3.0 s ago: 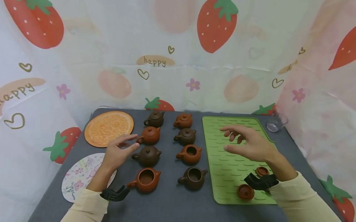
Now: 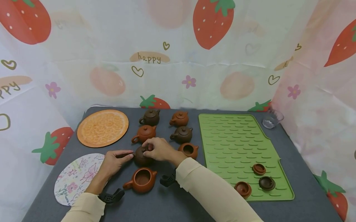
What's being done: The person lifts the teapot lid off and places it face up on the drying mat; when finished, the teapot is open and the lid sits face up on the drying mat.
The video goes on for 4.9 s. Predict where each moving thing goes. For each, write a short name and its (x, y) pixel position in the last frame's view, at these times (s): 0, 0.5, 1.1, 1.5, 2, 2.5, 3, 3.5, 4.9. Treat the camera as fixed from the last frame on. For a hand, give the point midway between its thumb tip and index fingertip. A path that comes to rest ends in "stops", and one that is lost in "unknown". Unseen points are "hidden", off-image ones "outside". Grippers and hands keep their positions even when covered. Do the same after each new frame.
dark brown teapot lid: (143, 152) (143, 151) (143, 148) (143, 146) (149, 137) (158, 134) (171, 135) (193, 135) (223, 153)
right hand: (143, 148) (142, 147) (147, 143) (145, 137) (150, 132) (158, 132) (168, 133) (189, 134) (217, 150)

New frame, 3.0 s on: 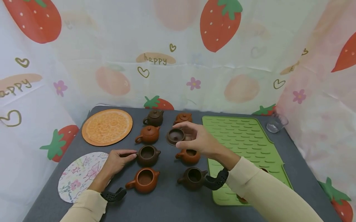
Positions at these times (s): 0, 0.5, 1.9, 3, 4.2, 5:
dark brown teapot lid: (176, 136) (198, 137) (227, 155) (236, 166) stops
left hand: (138, 150) (138, 151) (138, 150) (138, 150) (138, 149) (136, 129)
right hand: (173, 134) (194, 135) (220, 152) (227, 162) (227, 159) (228, 140)

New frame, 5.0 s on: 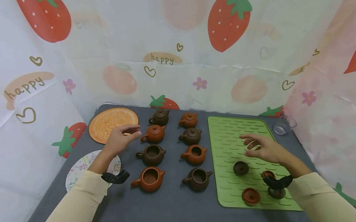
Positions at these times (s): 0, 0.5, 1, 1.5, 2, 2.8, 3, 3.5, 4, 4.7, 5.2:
small dark brown teapot lid: (192, 132) (192, 132) (192, 132) (192, 132) (192, 132) (192, 132) (192, 132) (192, 132) (191, 132) (193, 128) (198, 127)
left hand: (142, 128) (155, 119) (172, 120) (180, 123) (180, 127) (182, 134) stops
right hand: (234, 141) (226, 128) (211, 123) (202, 123) (196, 125) (190, 128) (190, 128) (189, 130) (190, 129) (192, 124) (192, 124)

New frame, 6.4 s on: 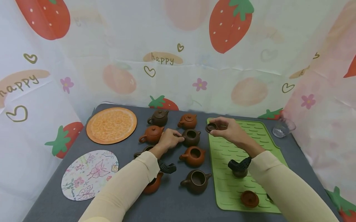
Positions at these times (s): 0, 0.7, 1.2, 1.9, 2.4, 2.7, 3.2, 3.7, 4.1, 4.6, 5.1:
small dark brown teapot lid: (211, 128) (230, 135) (240, 139) (252, 145) (257, 152) (259, 155) stops
left hand: (181, 136) (181, 136) (181, 136) (181, 136) (181, 136) (181, 136) (181, 136) (181, 136) (181, 134) (181, 125) (170, 118)
right hand: (206, 126) (223, 133) (232, 136) (242, 142) (247, 150) (249, 153) (251, 155) (251, 154) (252, 150) (249, 139) (241, 131)

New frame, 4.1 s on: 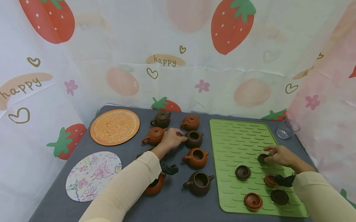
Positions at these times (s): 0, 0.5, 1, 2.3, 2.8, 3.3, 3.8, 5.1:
left hand: (183, 135) (184, 126) (172, 120) (148, 134) stops
right hand: (256, 152) (253, 140) (245, 132) (213, 124) (194, 122) (175, 123) (163, 127) (154, 129)

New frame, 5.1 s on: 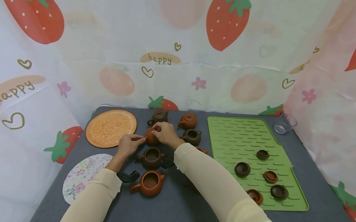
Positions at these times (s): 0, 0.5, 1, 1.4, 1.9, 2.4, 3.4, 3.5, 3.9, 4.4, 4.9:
red clay teapot lid: (152, 132) (152, 129) (155, 127) (156, 125) (159, 123) (163, 122) (196, 125) (200, 126) (216, 127) (226, 134) (232, 140)
right hand: (152, 129) (154, 128) (157, 123) (157, 121) (157, 120) (161, 120) (191, 125) (195, 125) (209, 126) (219, 133) (224, 138)

